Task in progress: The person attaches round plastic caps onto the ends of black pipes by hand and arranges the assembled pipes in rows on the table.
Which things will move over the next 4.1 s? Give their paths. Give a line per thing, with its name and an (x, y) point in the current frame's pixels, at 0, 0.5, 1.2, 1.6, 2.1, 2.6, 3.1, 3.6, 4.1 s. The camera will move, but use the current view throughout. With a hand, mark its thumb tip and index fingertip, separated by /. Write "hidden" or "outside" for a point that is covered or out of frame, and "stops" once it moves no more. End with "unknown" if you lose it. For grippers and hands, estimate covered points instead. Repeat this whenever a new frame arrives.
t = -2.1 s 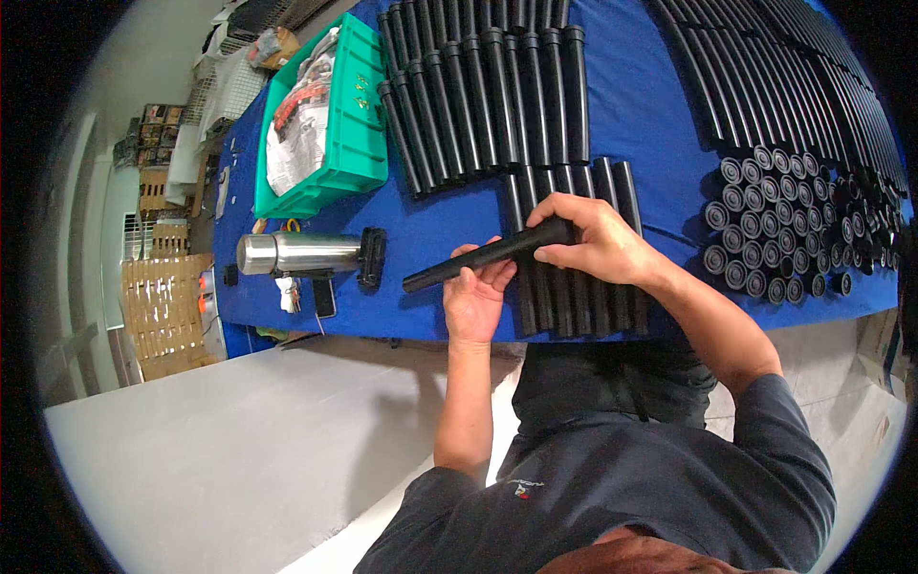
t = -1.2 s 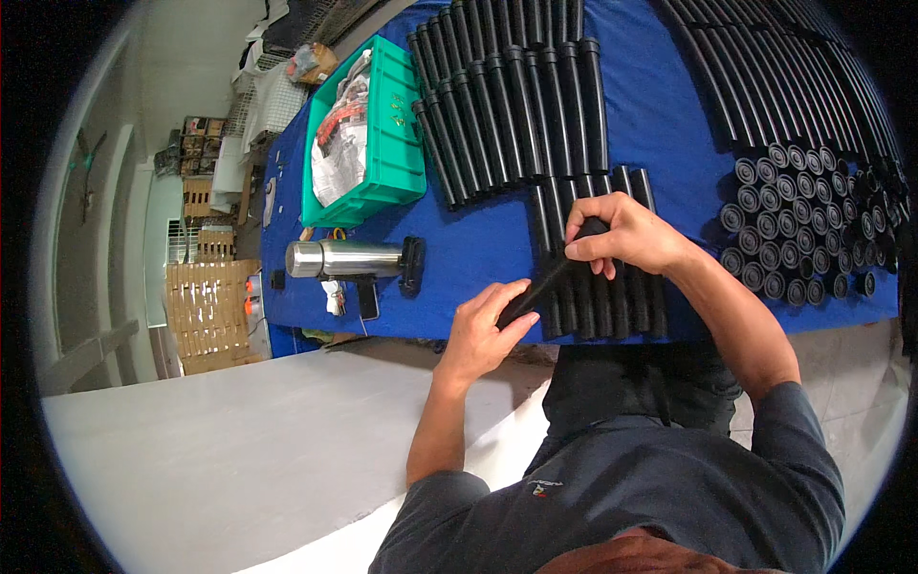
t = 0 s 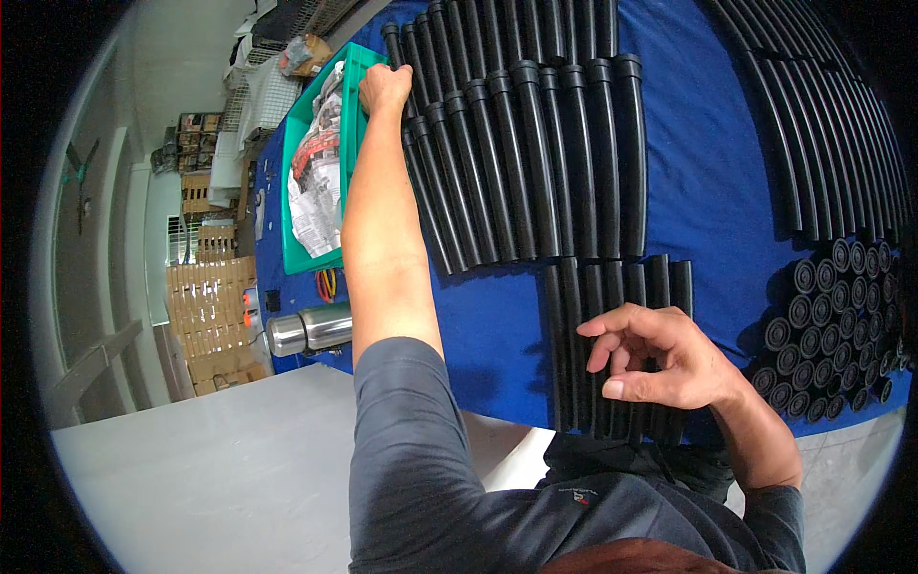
left hand: (406, 66)/(389, 73) (411, 60)/(390, 72) (441, 204)/(437, 189) (535, 343)/(516, 322) (539, 340)/(524, 320) (537, 333)/(527, 313) (545, 333)/(536, 314) stops
right hand: (603, 388)/(585, 331) (605, 381)/(587, 330) (567, 372)/(575, 370) (563, 369)/(572, 369) (572, 391)/(577, 384) unknown

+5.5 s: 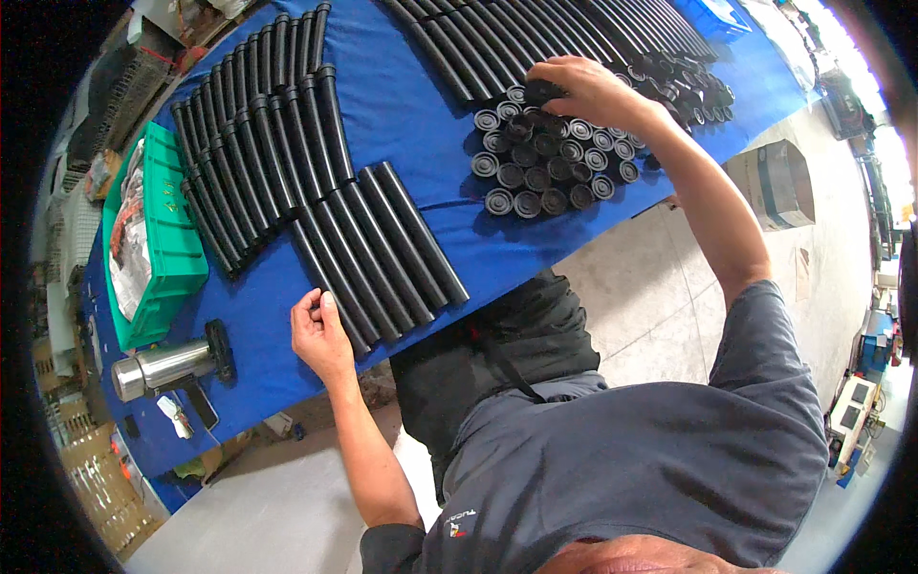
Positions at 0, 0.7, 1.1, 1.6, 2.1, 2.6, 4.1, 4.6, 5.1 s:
round black plastic cap: (541, 92) (537, 103) (546, 115) stops
round black plastic cap: hidden hidden hidden hidden hidden (655, 98) (572, 136) stops
right hand: (552, 106)/(530, 74) (548, 115)/(522, 74) (591, 110)/(575, 63) (680, 120)/(631, 79) (671, 111)/(633, 86) (669, 108)/(647, 83) (567, 153)/(570, 119) (637, 108)/(635, 100) (630, 113)/(626, 106)

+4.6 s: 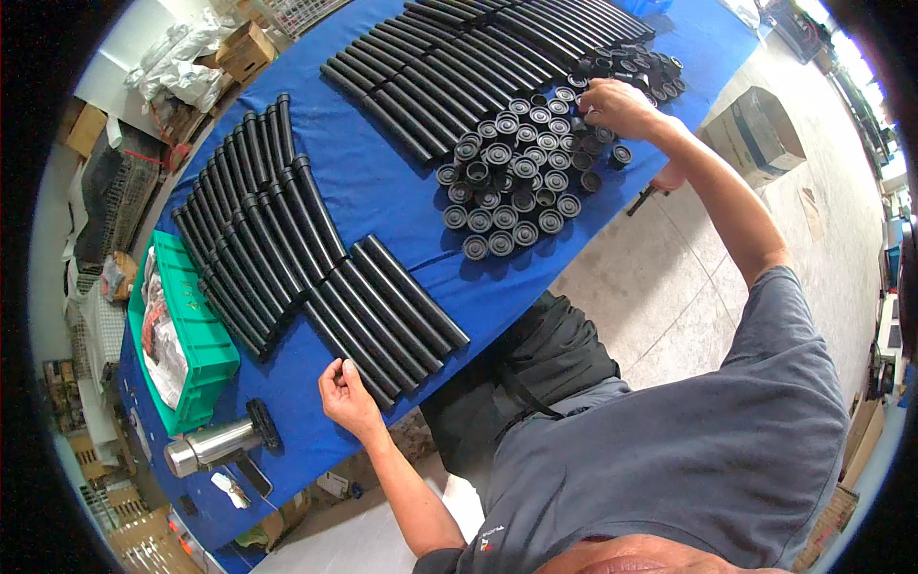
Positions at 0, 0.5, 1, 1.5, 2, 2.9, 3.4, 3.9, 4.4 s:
right hand: (588, 113)/(585, 106) (583, 120)/(579, 114) (601, 107)/(593, 97) (611, 142)/(602, 120) (610, 141)/(609, 127) (559, 122)/(554, 97) (547, 130)/(555, 110) (524, 156)/(519, 125) (537, 168)/(545, 142)

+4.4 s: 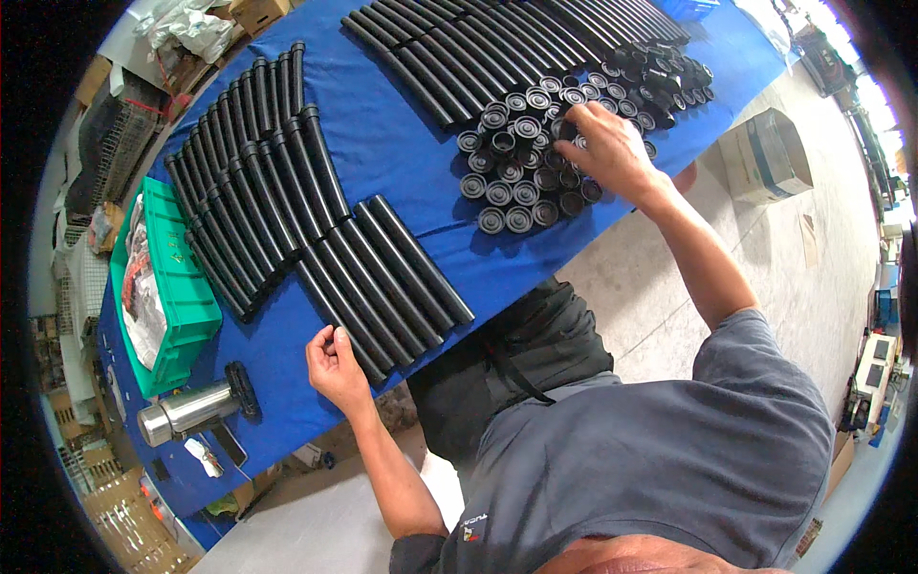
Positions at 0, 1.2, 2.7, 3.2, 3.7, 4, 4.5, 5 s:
round black plastic cap: (503, 142) (503, 142) (503, 142) (503, 142) (503, 142) (503, 142) (504, 143) (521, 106)
right hand: (560, 149)/(572, 124) (542, 139)/(535, 103) (547, 83)/(559, 70) (492, 116)/(497, 95) (524, 84)/(523, 70) (526, 94)/(523, 78) (514, 155)/(491, 130) (530, 118)/(510, 98)

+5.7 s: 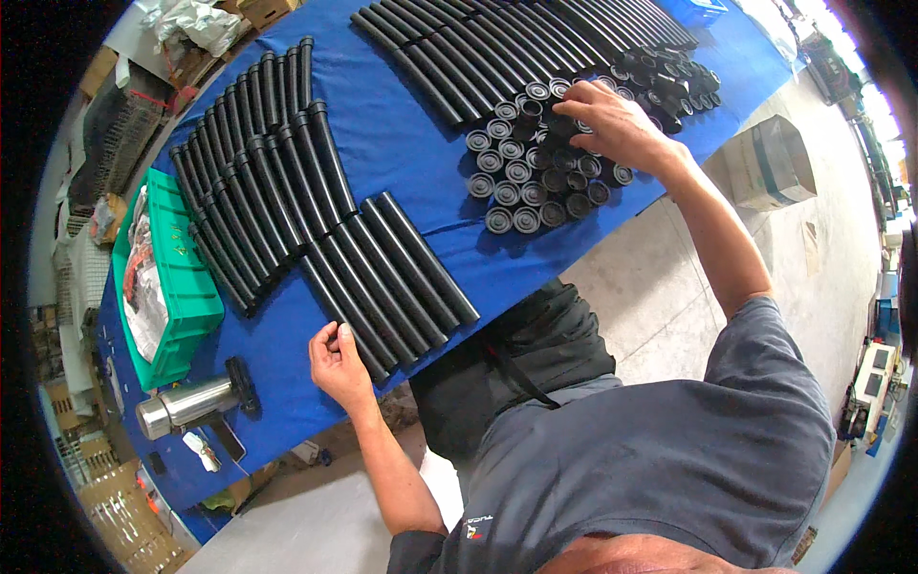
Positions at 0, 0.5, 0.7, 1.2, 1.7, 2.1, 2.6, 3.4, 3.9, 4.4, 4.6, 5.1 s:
black pipe without cap: (340, 319) (340, 319) (340, 319) (340, 319) (340, 319) (344, 315) (330, 341) (353, 332) (370, 351) (345, 354) (296, 346) (353, 339)
left hand: (340, 327)/(335, 324) (341, 328)/(336, 326) (341, 327)/(335, 325) (342, 327)/(336, 324) (343, 327)/(337, 324) (351, 318)/(322, 308) (347, 362)/(317, 345) (360, 376)/(351, 345) (360, 381)/(367, 353) (328, 388)/(357, 352) (263, 373)/(266, 347) (331, 373)/(339, 352)
right hand: (576, 137)/(558, 102) (573, 135)/(561, 108) (571, 128)/(564, 103) (571, 122)/(564, 92) (520, 197)/(514, 179) (420, 246)/(413, 233) (347, 221)/(342, 209) (374, 329)/(335, 328) (398, 347)/(350, 355) (391, 348)/(330, 336) (380, 349)/(322, 319) (387, 335)/(333, 339)

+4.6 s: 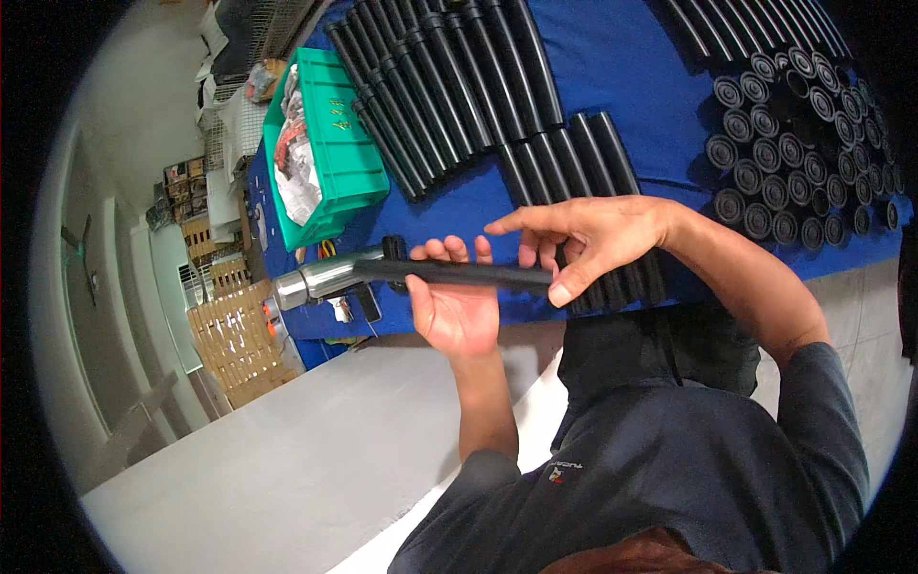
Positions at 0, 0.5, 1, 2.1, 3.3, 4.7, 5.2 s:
black pipe without cap: (456, 273) (524, 270) (509, 268) (465, 238) (470, 232) (520, 290) (525, 294)
round black plastic cap: (798, 83) (798, 83) (798, 83) (798, 83) (571, 190) stops
left hand: (414, 280)/(424, 256) (490, 285)/(505, 266) (482, 288)/(504, 269) (439, 248)/(451, 223) (448, 243)/(459, 218) (481, 304)/(502, 293) (489, 313)/(508, 294)
right hand: (548, 304)/(495, 238) (561, 281)/(501, 267) (548, 281)/(500, 254) (642, 139)/(615, 104) (581, 203)/(553, 167) (547, 308)/(501, 280) (545, 315)/(518, 283)

